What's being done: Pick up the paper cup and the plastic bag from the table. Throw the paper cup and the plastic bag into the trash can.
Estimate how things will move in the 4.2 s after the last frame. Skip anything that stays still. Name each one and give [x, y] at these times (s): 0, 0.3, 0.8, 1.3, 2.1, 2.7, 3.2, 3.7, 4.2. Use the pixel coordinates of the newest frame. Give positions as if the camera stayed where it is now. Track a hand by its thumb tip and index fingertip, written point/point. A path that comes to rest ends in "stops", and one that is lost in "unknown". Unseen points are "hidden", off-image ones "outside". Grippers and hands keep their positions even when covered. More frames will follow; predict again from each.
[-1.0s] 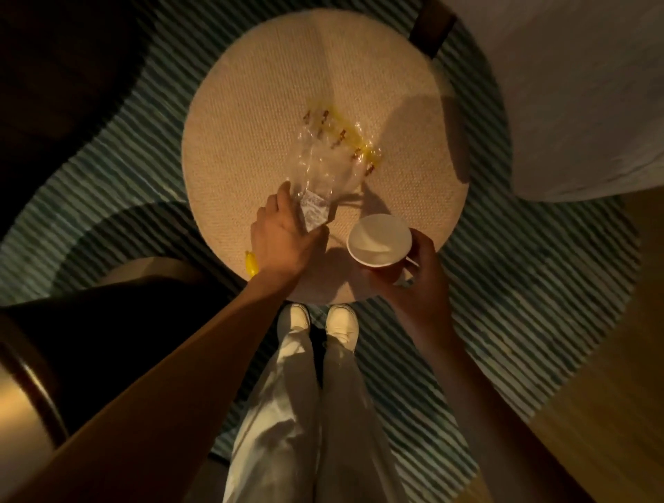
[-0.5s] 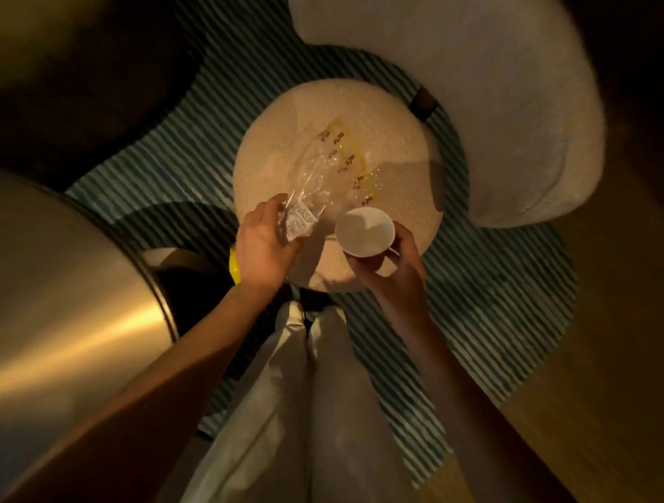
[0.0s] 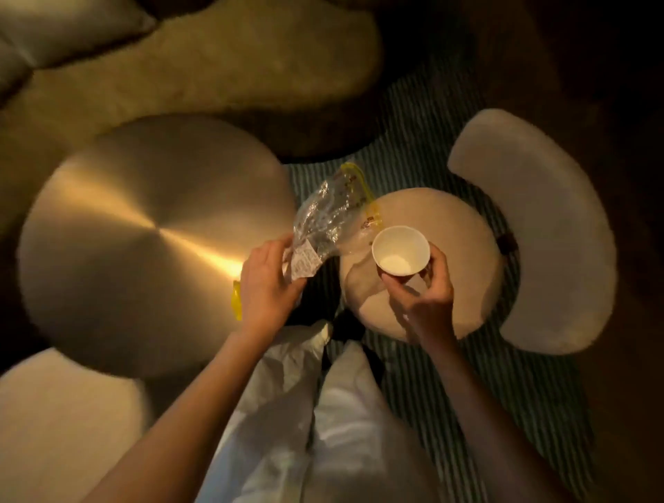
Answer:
red paper cup: [400, 254] [345, 289] outside outside outside outside outside outside outside
clear plastic bag with yellow trim: [330, 220] [247, 298] outside outside outside outside outside outside outside
left hand: [304, 276]/[293, 238] [241, 360]/[208, 331] outside outside outside outside outside outside outside
right hand: [380, 278]/[411, 244] [340, 323]/[354, 270] outside outside outside outside outside outside outside

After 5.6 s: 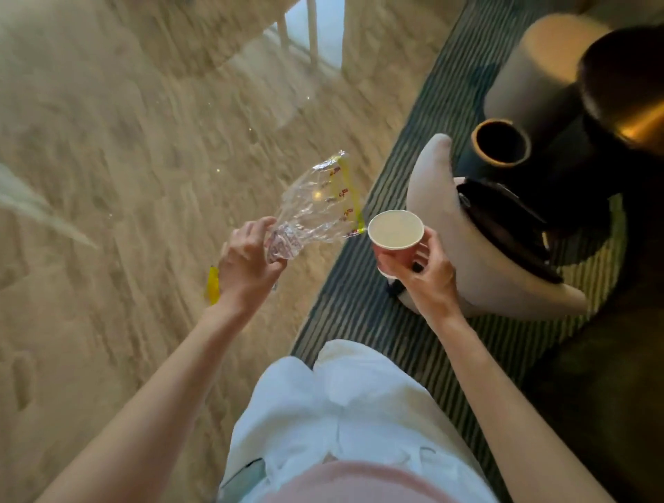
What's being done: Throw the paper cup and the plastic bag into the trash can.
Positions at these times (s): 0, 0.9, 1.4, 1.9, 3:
red paper cup: [395, 240] [454, 43] outside [555, 5] [508, 110]
clear plastic bag with yellow trim: [314, 207] [417, 15] outside [573, 22] [519, 130]
left hand: [279, 258]/[272, 221] [381, 27]/[390, 8] outside [539, 13]/[564, 11] [515, 117]/[526, 121]
right hand: [380, 254]/[407, 225] [440, 44]/[466, 43] outside outside/[562, 10] [503, 102]/[510, 118]

